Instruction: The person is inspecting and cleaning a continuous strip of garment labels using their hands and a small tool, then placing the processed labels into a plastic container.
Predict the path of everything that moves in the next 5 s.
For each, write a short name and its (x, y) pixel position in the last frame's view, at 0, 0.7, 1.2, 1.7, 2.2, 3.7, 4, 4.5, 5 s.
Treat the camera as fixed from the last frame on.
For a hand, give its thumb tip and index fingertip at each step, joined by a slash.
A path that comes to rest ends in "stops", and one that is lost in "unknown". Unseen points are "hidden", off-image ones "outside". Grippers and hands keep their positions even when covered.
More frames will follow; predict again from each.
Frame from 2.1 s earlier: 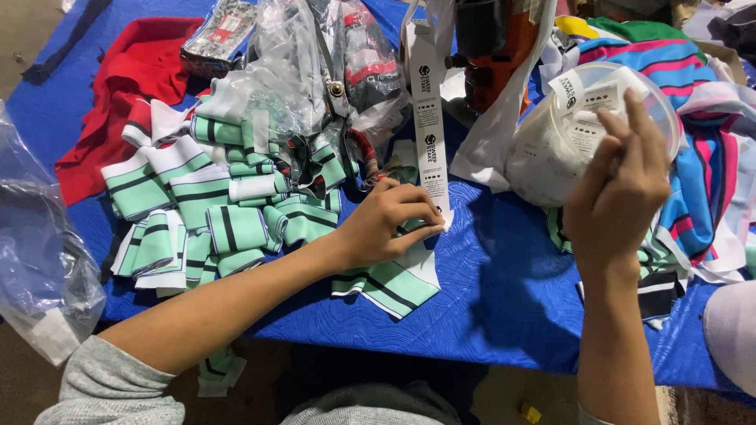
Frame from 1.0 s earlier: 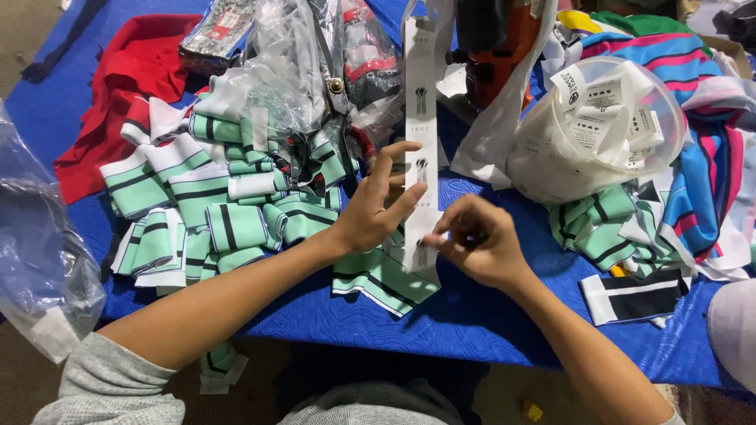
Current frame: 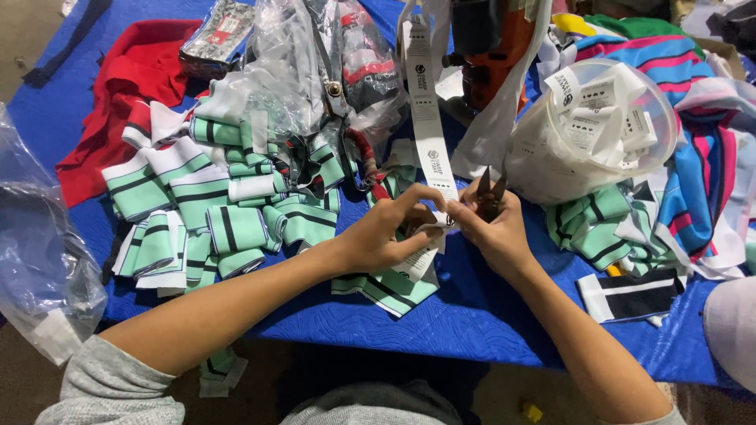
long white printed label strip: (432, 153) (440, 153) (438, 148) (427, 143) stops
small dark thread snips: (489, 195) (526, 170) (511, 171) (473, 197) (477, 193) (467, 196) (466, 200) (466, 200) (454, 221)
left hand: (432, 236)/(447, 205) (430, 202)/(423, 186) (445, 237)/(436, 239) (433, 201)/(427, 182) (429, 206)/(437, 189) (427, 209)/(436, 192) (424, 204)/(432, 188) (422, 196)/(425, 159) (421, 196)/(414, 143)
right hand: (447, 202)/(468, 213) (483, 178)/(501, 183) (473, 177)/(485, 177) (434, 214)/(456, 210) (437, 204)/(458, 203) (435, 210)/(448, 208) (435, 216)/(449, 212) (437, 219)/(450, 214) (426, 245)/(439, 233)

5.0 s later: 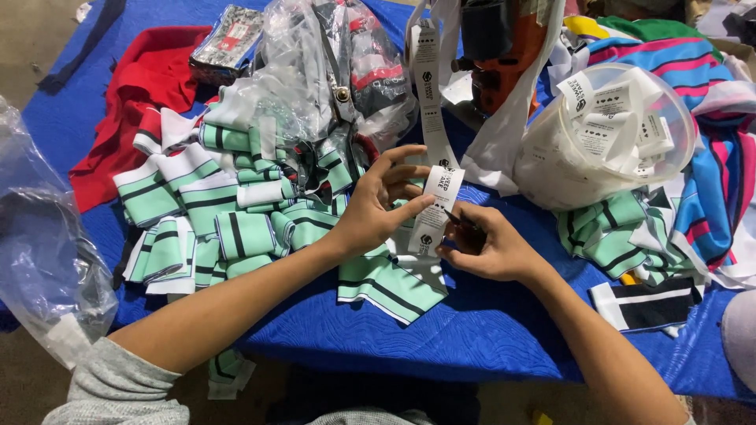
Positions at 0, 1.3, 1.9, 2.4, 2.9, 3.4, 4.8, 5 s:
small dark thread snips: (464, 228) (481, 199) (479, 200) (476, 201) (475, 200) (476, 199) (472, 194) (475, 190)
left hand: (430, 202)/(424, 148) (436, 216)/(440, 198) (436, 220)/(440, 198) (436, 221)/(442, 200) (436, 221)/(443, 200) (436, 219)/(441, 198) (426, 199)/(434, 176) (430, 204)/(437, 177)
right hand: (435, 252)/(449, 240) (445, 214)/(460, 211) (444, 217)/(458, 211) (443, 220)/(452, 212) (445, 218)/(452, 211) (444, 216)/(451, 205) (489, 183)/(447, 194) (487, 183)/(448, 187)

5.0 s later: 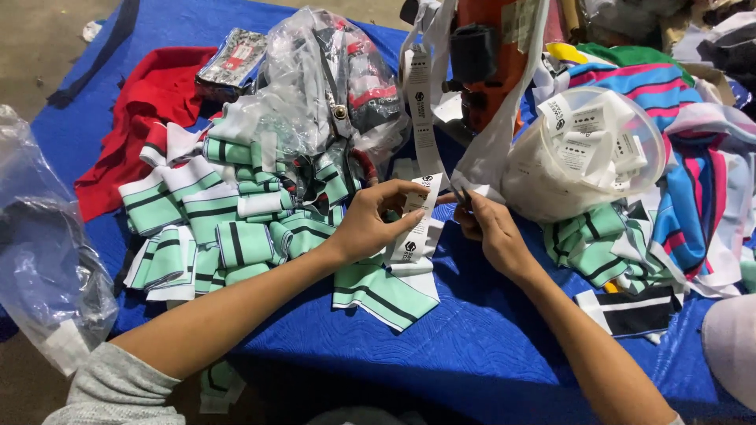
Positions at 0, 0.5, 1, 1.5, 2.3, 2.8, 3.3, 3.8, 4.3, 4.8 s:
small dark thread snips: (464, 202) (448, 205) (441, 217) stops
left hand: (421, 215)/(428, 190) (421, 216)/(428, 189) (424, 223)/(435, 192) (425, 229)/(437, 196) stops
right hand: (475, 195)/(439, 200) (451, 209)/(435, 196) (449, 217)/(445, 235) (448, 222)/(447, 243) (454, 221)/(440, 227) (448, 222)/(441, 238) (448, 221)/(459, 248) (447, 222)/(459, 249) (449, 222)/(442, 237) (449, 222)/(436, 227)

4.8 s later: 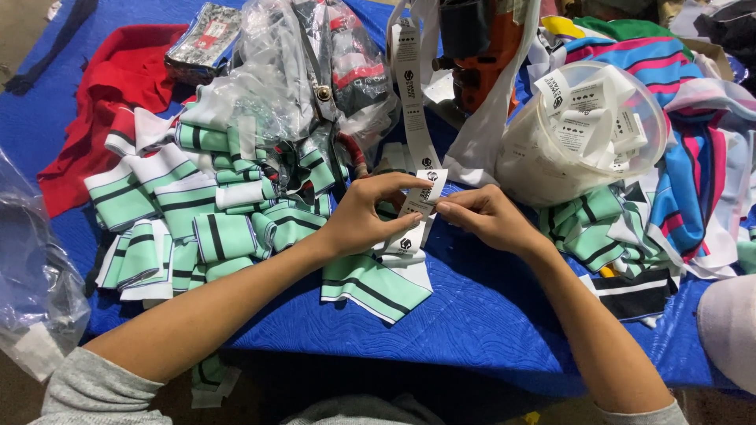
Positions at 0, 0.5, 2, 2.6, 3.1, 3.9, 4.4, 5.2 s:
long white printed label strip: (421, 145) (421, 146) (420, 145) (419, 145) (418, 143) (415, 128) (413, 123) (417, 131)
small dark thread snips: (431, 205) (432, 205) (429, 206) (427, 207) (429, 204) (469, 190) (466, 198) (558, 172)
cut white label piece: hidden hidden hidden hidden hidden (417, 223) (416, 217) (527, 145)
left hand: (419, 218)/(432, 181) (421, 219)/(433, 183) (422, 220)/(435, 184) (421, 221)/(434, 186) (420, 218)/(433, 183) (420, 208)/(427, 177) (413, 199)/(415, 158) (417, 203)/(418, 178)
right hand: (442, 208)/(429, 213) (441, 208)/(430, 219) (436, 205)/(433, 225) (432, 206)/(445, 233) (432, 206)/(428, 220) (439, 202)/(446, 193) (434, 206)/(440, 191) (572, 176)/(558, 133)

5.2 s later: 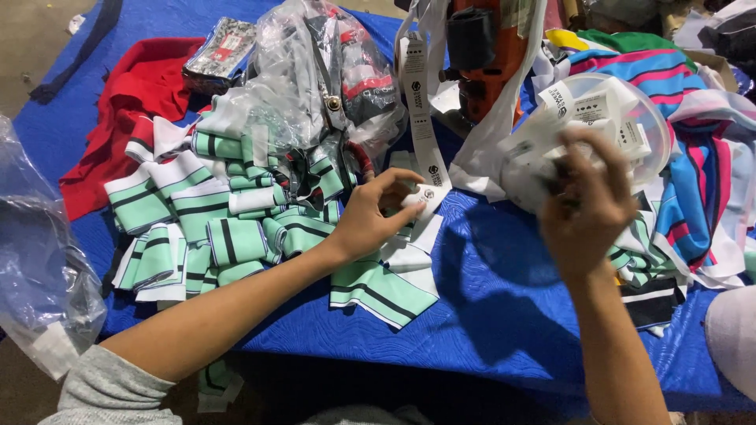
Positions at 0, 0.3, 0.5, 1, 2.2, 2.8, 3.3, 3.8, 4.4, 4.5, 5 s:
long white printed label strip: (424, 139) (427, 142) (426, 143) (416, 146) (412, 151) (419, 146) (417, 141) (418, 141) (414, 150) (414, 149) (413, 156)
small dark thread snips: (562, 179) (634, 141) (630, 140) (583, 139) hidden (451, 227) (464, 219) (465, 226) (465, 225) (465, 224) (456, 240)
cut white label piece: (532, 153) (611, 123) (582, 140) stops
left hand: (424, 209)/(425, 185) (433, 226)/(435, 209) (433, 228)/(439, 207) (425, 248)/(428, 249) (418, 207)/(421, 194) (415, 193)/(411, 178) (412, 198)/(410, 167) (418, 201)/(412, 157) (416, 198)/(408, 165) stops
right hand: (576, 183)/(562, 142) (644, 152)/(646, 113) (633, 142)/(634, 128) (596, 153)/(594, 130) (463, 200)/(455, 197) (434, 221)/(425, 212) (436, 213)/(436, 207) (427, 222)/(429, 225) (439, 216)/(436, 227) (437, 219)/(432, 227) (419, 245)/(427, 248)

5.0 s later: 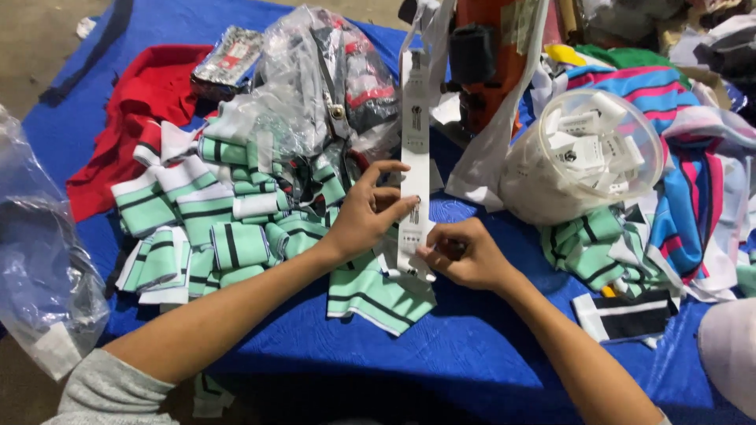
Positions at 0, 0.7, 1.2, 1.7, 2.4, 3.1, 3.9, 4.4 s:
long white printed label strip: (415, 165) (418, 167) (414, 174) (422, 178) (416, 182) (418, 182) (425, 184) (425, 184)
small dark thread snips: (455, 248) (456, 229) (463, 239) (470, 214) (459, 209) (446, 216) (430, 218) (429, 218)
left hand: (416, 203)/(413, 170) (424, 213)/(426, 203) (419, 205)/(411, 176) (427, 224)/(416, 174) (418, 219)/(424, 196) (412, 213)/(421, 192) (418, 225)/(431, 197) (418, 225)/(432, 198)
right hand: (419, 253)/(426, 255) (424, 226)/(430, 235) (430, 240)/(430, 246) (433, 215)/(435, 220) (445, 211)/(433, 206) (457, 215)/(439, 225) (441, 221)/(427, 233) (441, 222)/(427, 234)

